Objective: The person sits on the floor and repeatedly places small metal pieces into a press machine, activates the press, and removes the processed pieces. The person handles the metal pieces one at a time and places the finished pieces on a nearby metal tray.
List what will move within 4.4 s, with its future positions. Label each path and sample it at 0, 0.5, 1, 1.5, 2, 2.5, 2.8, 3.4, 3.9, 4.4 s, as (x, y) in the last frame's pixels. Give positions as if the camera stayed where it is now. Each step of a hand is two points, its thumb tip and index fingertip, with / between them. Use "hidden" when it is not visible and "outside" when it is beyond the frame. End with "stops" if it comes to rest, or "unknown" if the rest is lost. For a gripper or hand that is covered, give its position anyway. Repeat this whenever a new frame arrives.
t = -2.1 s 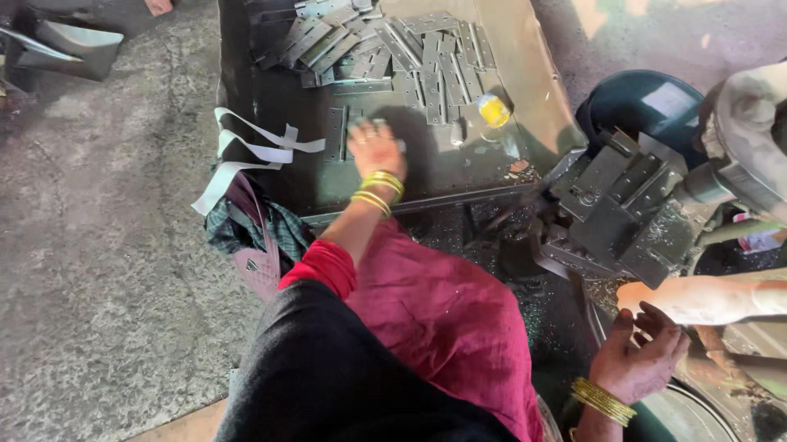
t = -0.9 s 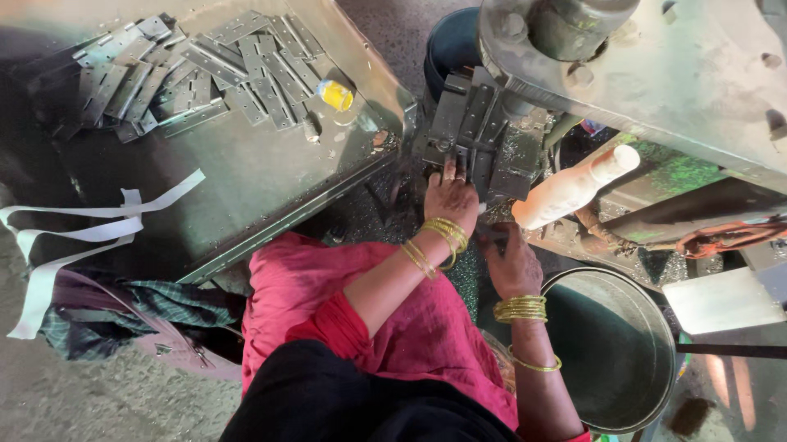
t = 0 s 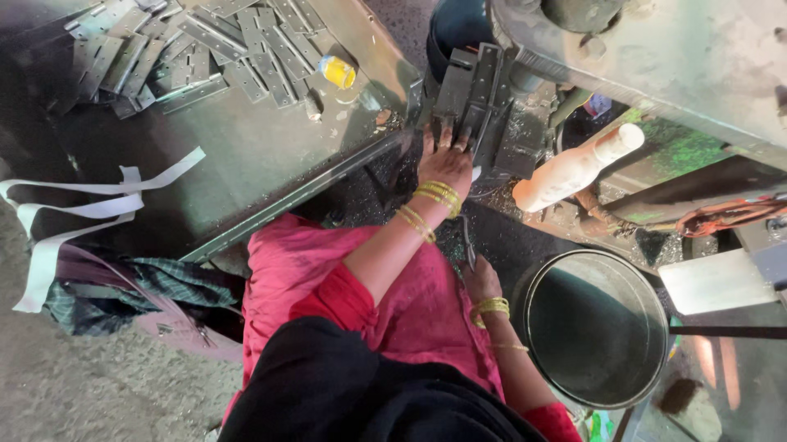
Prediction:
steel hinge: (481, 126) (478, 125) (480, 126) (483, 115) (489, 94) (491, 88) (475, 160) (477, 148) (482, 128) (485, 109)
bent metal press lever: (469, 244) (472, 239) (467, 245) (467, 244) (474, 237) (479, 230) (479, 230) (479, 226) (467, 244) (471, 239)
left hand: (472, 165)/(468, 143) (472, 162)/(470, 142) (466, 166)/(467, 144) (466, 147)/(467, 122) (474, 138)/(474, 123) (473, 139)/(474, 113) (467, 176)/(466, 162) (474, 178)/(465, 158) (465, 163)/(467, 142) (470, 152)/(467, 141)
right hand: (460, 257)/(471, 262) (461, 258)/(475, 263) (459, 263)/(467, 265) (464, 260)/(471, 263) (467, 261)/(476, 265) (473, 252)/(493, 245) (500, 220)/(514, 207) (470, 235)/(491, 221) (465, 260)/(472, 257) (465, 256)/(477, 261)

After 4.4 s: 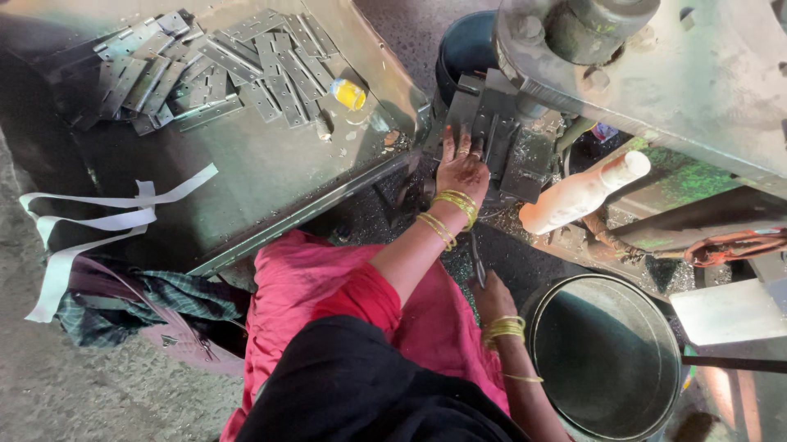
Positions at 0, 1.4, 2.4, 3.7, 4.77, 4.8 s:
steel hinge: (492, 134) (494, 116) (494, 116) (496, 101) hidden hidden
steel hinge: (296, 98) (288, 84) (483, 170) (489, 151) (494, 123) (496, 121)
bent metal press lever: (477, 260) (490, 240) (490, 240) (482, 255) (471, 266) (472, 265)
left hand: (476, 175)/(474, 163) (295, 102)/(266, 92) (479, 197)/(471, 178) (476, 189)/(470, 174) (481, 167)/(487, 143) (479, 168)/(485, 144)
right hand: (470, 278)/(483, 283) (526, 213)/(543, 213) (494, 242)/(509, 233) (472, 273)/(492, 273) (465, 281)/(475, 285) (466, 282)/(476, 285)

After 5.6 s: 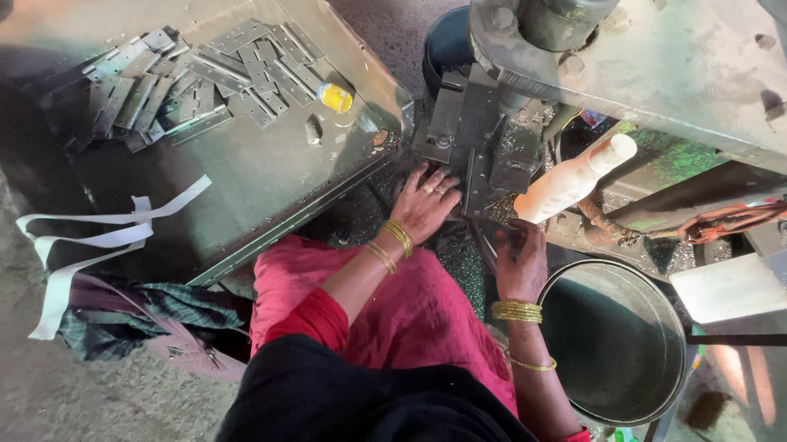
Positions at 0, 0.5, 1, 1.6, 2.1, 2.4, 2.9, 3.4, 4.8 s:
steel hinge: (473, 182) (475, 157) (474, 147) (482, 120) (483, 106) (478, 102) (481, 108) stops
steel hinge: (296, 81) (296, 81) (296, 81) (296, 81) (296, 81) (296, 81) (294, 81) (290, 139) (451, 186)
bent metal press lever: (483, 246) (481, 243) (469, 262) (479, 248) (478, 254) (473, 263) (484, 217) (484, 217) hidden
left hand: (459, 204)/(461, 187) (476, 188)/(467, 167) (468, 177)/(462, 155) (471, 161)/(467, 155) (472, 144)/(466, 130) (462, 137)/(464, 117) (307, 73)/(307, 59) (271, 148)/(292, 116) (430, 196)/(434, 179)
right hand: (501, 237)/(514, 223) (473, 250)/(496, 240) (463, 276)/(473, 275) (472, 275)/(484, 278) (473, 275)/(485, 279) (472, 283)/(481, 279) (535, 209)/(545, 200) (540, 206)/(551, 202) (487, 217)/(492, 205)

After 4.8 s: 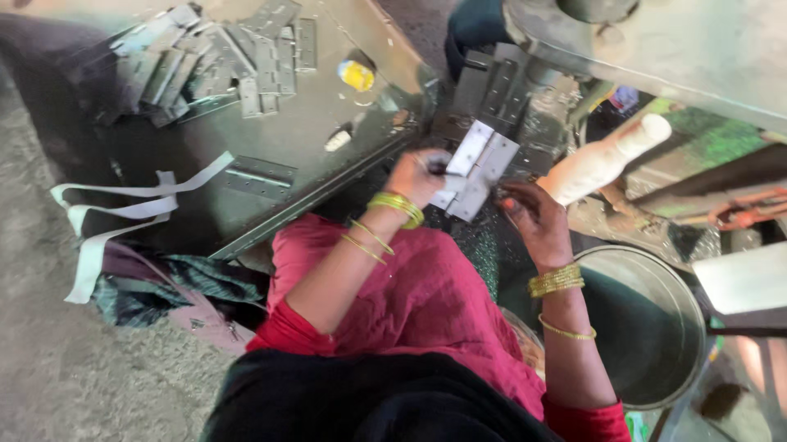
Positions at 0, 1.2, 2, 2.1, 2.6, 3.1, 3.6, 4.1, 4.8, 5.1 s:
steel hinge: (505, 92) (511, 85) (509, 68) hidden hidden hidden hidden hidden hidden hidden
steel hinge: (473, 169) (498, 136) (500, 117) (503, 113) (503, 95) (511, 82) (505, 155) (488, 142) (497, 130) (500, 115)
bent metal press lever: hidden (496, 228) (496, 234) (486, 246) (487, 245) (487, 248) (501, 218) (501, 218) (490, 241) (487, 247)
left hand: (451, 180)/(456, 163) (489, 169)/(481, 159) (485, 147)/(481, 129) (491, 143)/(483, 128) (483, 141)/(488, 120) (475, 109)/(474, 91) (482, 161)/(486, 137) (484, 173)/(476, 160) (491, 166)/(480, 155) (488, 151)/(485, 143)
right hand: (509, 202)/(515, 190) (483, 247)/(507, 232) (490, 261)/(503, 266) (484, 261)/(494, 261) (481, 264)/(492, 262) (478, 266)/(487, 268) (520, 209)/(539, 186) (513, 215)/(528, 201) (486, 261)/(497, 263) (479, 264)/(493, 258)

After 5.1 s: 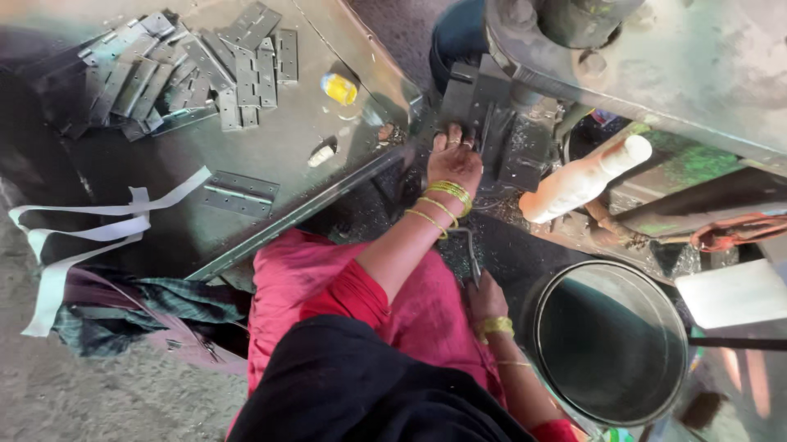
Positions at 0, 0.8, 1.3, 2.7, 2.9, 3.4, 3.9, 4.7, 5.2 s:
steel hinge: (486, 130) (498, 100) (492, 99) (492, 99) (491, 102) (496, 90) hidden hidden hidden
steel hinge: (240, 194) (240, 194) (229, 183) (475, 166) (481, 158) (483, 142) (487, 126) (490, 99) (490, 107)
bent metal press lever: (473, 260) (473, 262) (482, 235) (482, 235) (488, 244) (476, 260) (480, 253) (472, 261) (484, 252)
left hand: (474, 165)/(471, 157) (486, 122)/(481, 104) (276, 178)/(276, 173) (463, 150)/(468, 130) (476, 193)/(466, 187) (465, 173)/(464, 145) (471, 154)/(477, 131) (473, 146)/(472, 135) (473, 152)/(479, 128)
right hand: (466, 277)/(480, 270) (469, 279)/(479, 283) (511, 228)/(524, 220) (493, 247)/(503, 239) (486, 251)/(498, 242) (469, 274)/(482, 277) (475, 274)/(486, 278) (466, 279)/(476, 284) (486, 260)/(512, 253)

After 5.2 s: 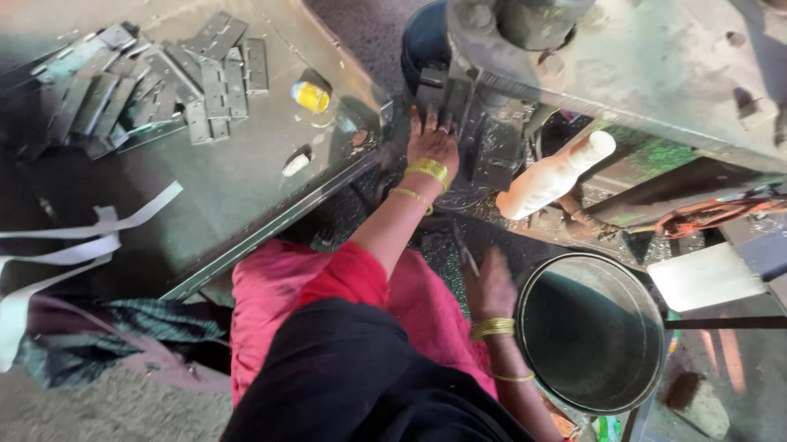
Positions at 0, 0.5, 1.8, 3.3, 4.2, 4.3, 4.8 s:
steel hinge: (461, 108) (477, 129) (455, 145) (457, 144) (462, 111) (464, 109) (457, 95)
left hand: (448, 153)/(453, 129) (487, 146)/(486, 134) (452, 169)/(450, 145) (453, 178)/(445, 163) (437, 144)/(431, 124) (451, 150)/(448, 140) (455, 135)/(449, 121)
right hand: (468, 259)/(493, 250) (486, 228)/(498, 214) (446, 278)/(454, 271) (457, 274)/(464, 272) (451, 273)/(460, 273) (456, 277)/(464, 278) (464, 277)/(476, 277)

